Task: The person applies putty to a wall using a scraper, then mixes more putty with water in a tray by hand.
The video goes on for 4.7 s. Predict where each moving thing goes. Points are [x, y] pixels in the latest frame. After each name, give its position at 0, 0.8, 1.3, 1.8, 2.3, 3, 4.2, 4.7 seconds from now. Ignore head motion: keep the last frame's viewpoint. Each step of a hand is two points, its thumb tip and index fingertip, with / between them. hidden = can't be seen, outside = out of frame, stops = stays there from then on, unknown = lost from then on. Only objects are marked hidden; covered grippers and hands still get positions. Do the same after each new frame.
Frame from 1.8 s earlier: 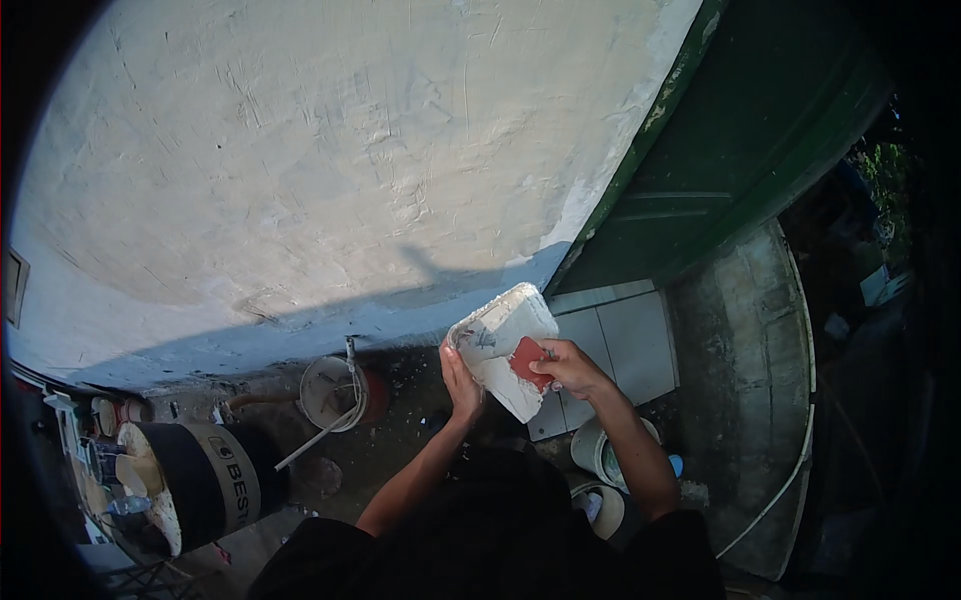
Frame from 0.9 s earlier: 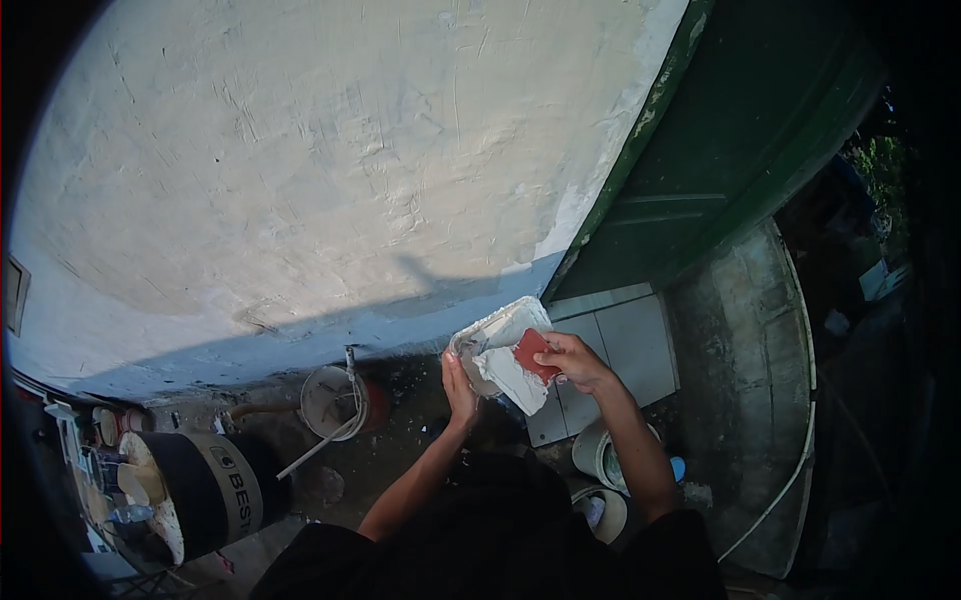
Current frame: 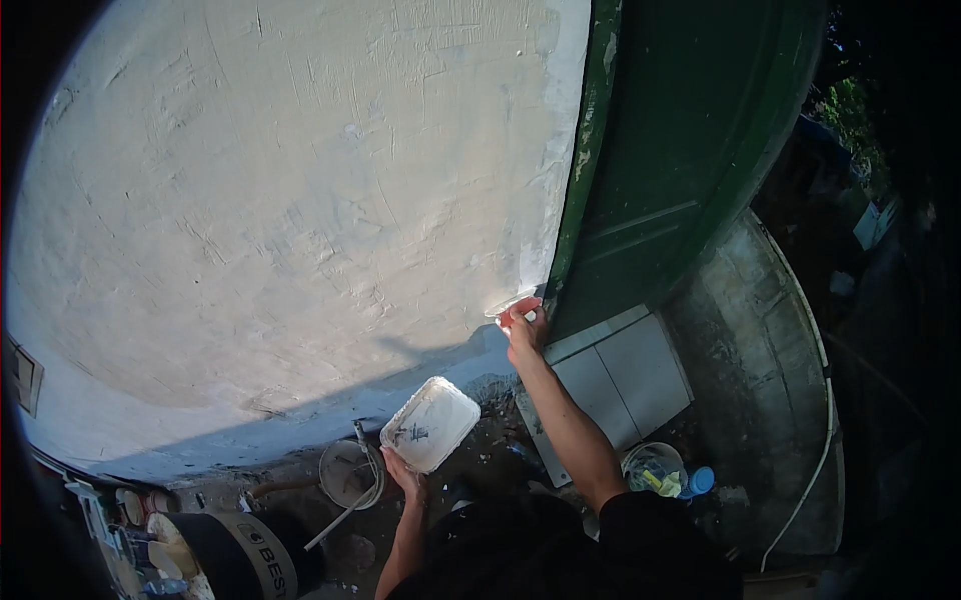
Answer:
white rectangular plastic tray: [431, 426] [418, 429] [417, 426] [419, 423] [422, 431] [416, 428] stops
red putty scraper: [517, 309] [526, 330] [531, 305] [542, 240] [541, 170] [552, 230] [534, 325] [544, 189]
left hand: [385, 449]/[393, 434] [371, 453]/[387, 437] [365, 453]/[385, 432] [367, 451]/[386, 429] [372, 457]/[386, 439] [366, 457]/[385, 432] [366, 461]/[383, 441] [358, 461]/[377, 434]
right hand: [512, 308]/[525, 300] [527, 337]/[535, 328] [527, 310]/[533, 301] [542, 248]/[551, 233] [551, 204]/[545, 169] [559, 248]/[560, 235] [535, 328]/[538, 323] [550, 184]/[545, 181]

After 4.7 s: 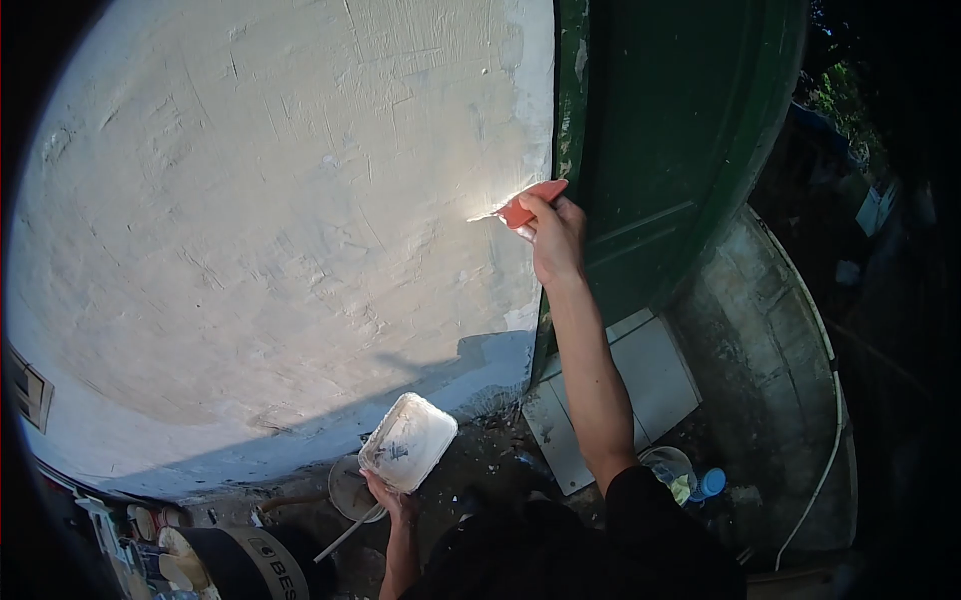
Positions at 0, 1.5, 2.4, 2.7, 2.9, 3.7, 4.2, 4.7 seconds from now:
white rectangular plastic tray: [408, 442] [403, 449] [403, 450] [389, 459] [382, 458] [384, 449] [373, 460] [380, 453]
red putty scraper: [521, 202] [465, 278] [444, 246] [479, 338] [488, 358] [462, 219] [466, 327] [443, 296]
left hand: [359, 474]/[378, 448] [359, 480]/[374, 461] [361, 479]/[374, 464] [347, 484]/[361, 467] [340, 484]/[354, 465] [340, 473]/[356, 454] [330, 484]/[346, 465] [334, 475]/[348, 458]
right hand: [526, 198]/[521, 195] [471, 289]/[477, 279] [451, 260]/[459, 249] [480, 342]/[485, 339] [491, 362]/[492, 360] [469, 231]/[470, 224] [467, 335]/[474, 329] [452, 309]/[455, 297]

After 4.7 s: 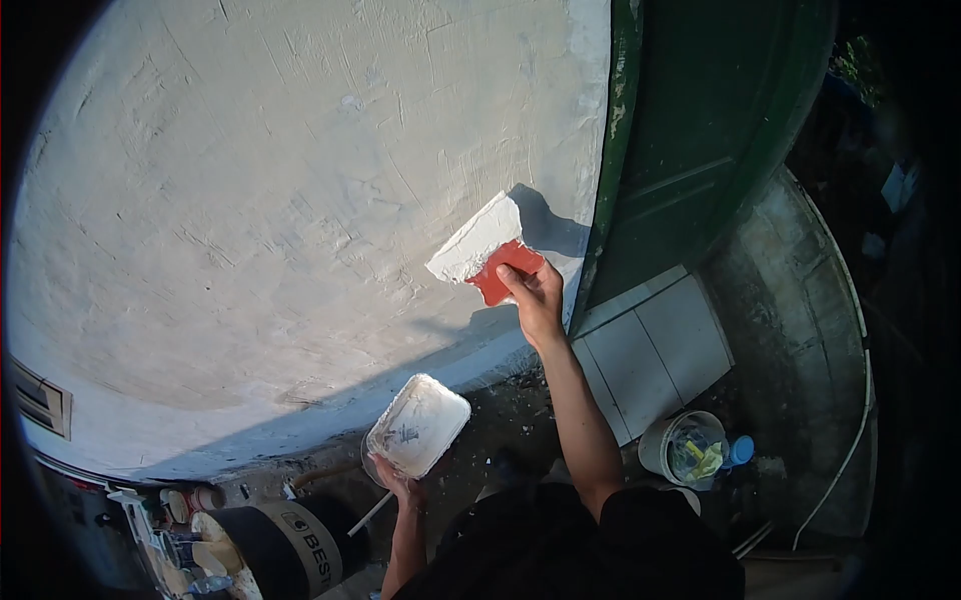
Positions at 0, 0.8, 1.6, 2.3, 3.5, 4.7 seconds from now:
white rectangular plastic tray: [419, 427] [397, 437] [390, 442] [391, 450] [412, 447] [421, 438]
red putty scraper: [491, 255] [521, 347] [342, 254] [506, 346] [574, 314] [567, 257]
left hand: [371, 455]/[384, 434] [350, 458]/[367, 440] [349, 474]/[360, 443] [345, 472]/[364, 451] [364, 468]/[380, 444] [378, 465]/[387, 439]
right hand: [502, 270]/[504, 256] [523, 351]/[526, 347] [349, 280]/[358, 280] [508, 352]/[512, 347] [578, 319]/[579, 313] [568, 254]/[567, 253]

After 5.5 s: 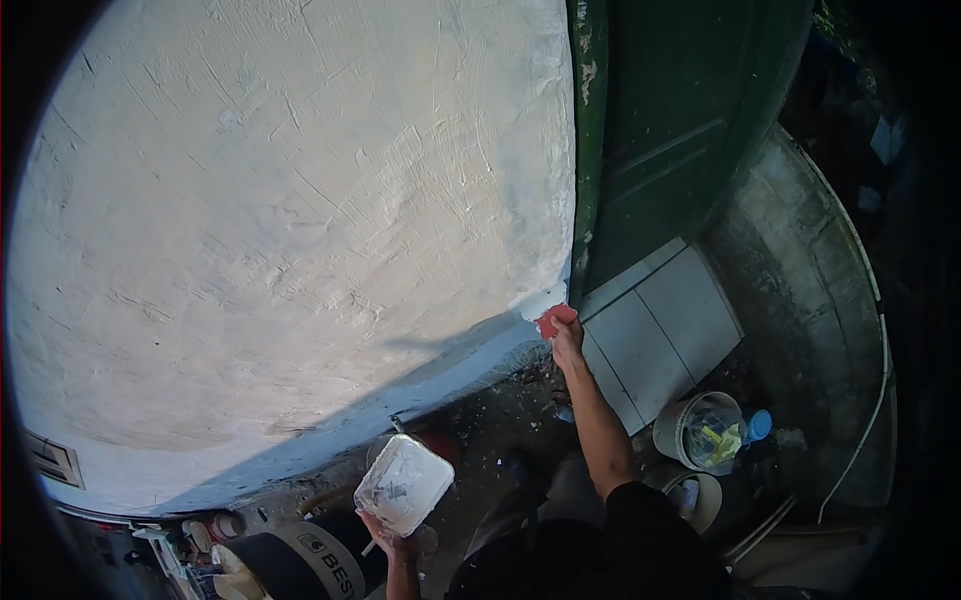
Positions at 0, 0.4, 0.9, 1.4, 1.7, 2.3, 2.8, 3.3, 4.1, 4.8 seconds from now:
white rectangular plastic tray: [404, 484] [411, 476] [414, 474] [442, 463] [448, 460] [453, 549] [424, 589] outside outside outside
red putty scraper: [550, 312] [550, 279] [546, 291] [589, 405] [570, 463] [528, 590] outside outside outside outside
left hand: [366, 520]/[373, 488] [375, 515]/[379, 482] [378, 514]/[382, 477] [385, 475]/[413, 462] [388, 468]/[419, 461] [406, 563]/[433, 547] outside/[404, 589] outside outside outside
right hand: [552, 315]/[556, 308] [555, 294]/[559, 283] [547, 299]/[549, 293] [599, 385]/[605, 377] [592, 419]/[599, 407] [569, 501]/[572, 490] outside/[469, 593] outside outside outside

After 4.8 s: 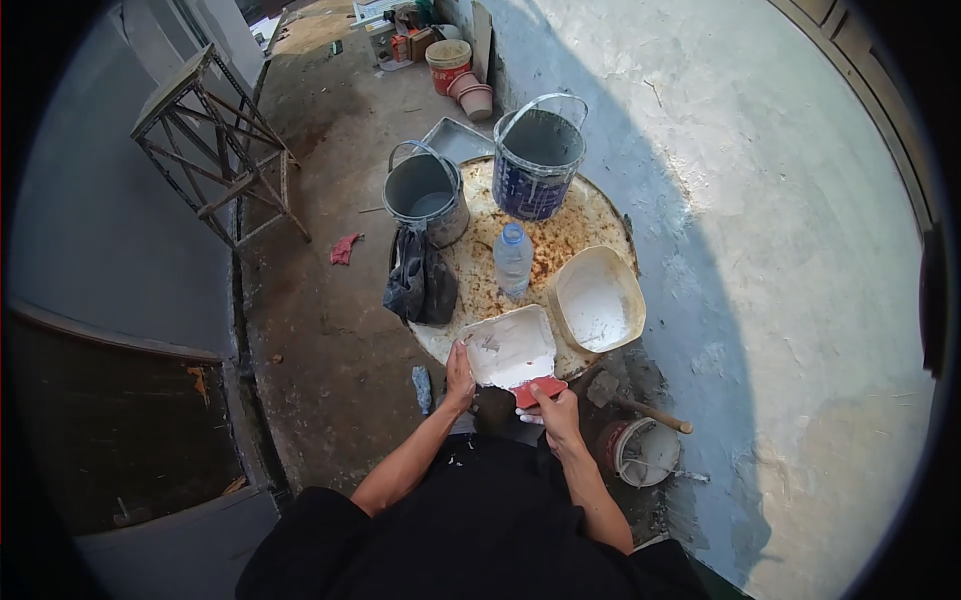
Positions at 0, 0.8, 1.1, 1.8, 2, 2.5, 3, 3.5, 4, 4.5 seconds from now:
white rectangular plastic tray: [506, 348] [504, 334] [507, 336] [532, 344] [535, 345] [538, 345] [544, 345] stops
red putty scraper: [532, 384] [552, 358] stops
cream plastic container of white powder: [596, 300] [596, 300] [598, 302] [602, 305] [592, 303] [575, 308] stops
left hand: [457, 343]/[473, 338] [459, 308]/[480, 315] [462, 313]/[481, 319] [493, 316]/[511, 322] [497, 315]/[513, 322] [505, 311]/[523, 316] stops
right hand: [532, 386]/[527, 388] [612, 339]/[623, 343] [617, 338]/[619, 332] [615, 346]/[644, 295] [595, 342]/[618, 287] [575, 347]/[594, 292] [588, 353]/[606, 300] stops

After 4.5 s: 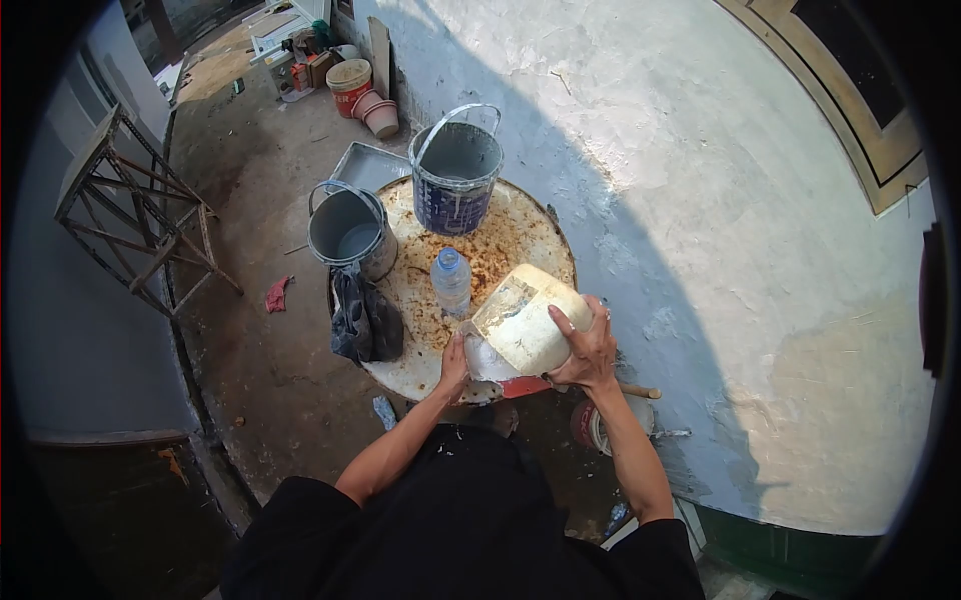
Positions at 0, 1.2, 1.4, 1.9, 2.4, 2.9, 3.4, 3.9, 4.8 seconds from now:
right hand: [544, 356]/[554, 308] [548, 354]/[564, 305] [551, 354]/[566, 306] [557, 348]/[577, 304] [546, 355]/[563, 309] [547, 354]/[574, 307] [551, 356]/[579, 307] [546, 361]/[577, 312] [557, 350]/[588, 303]

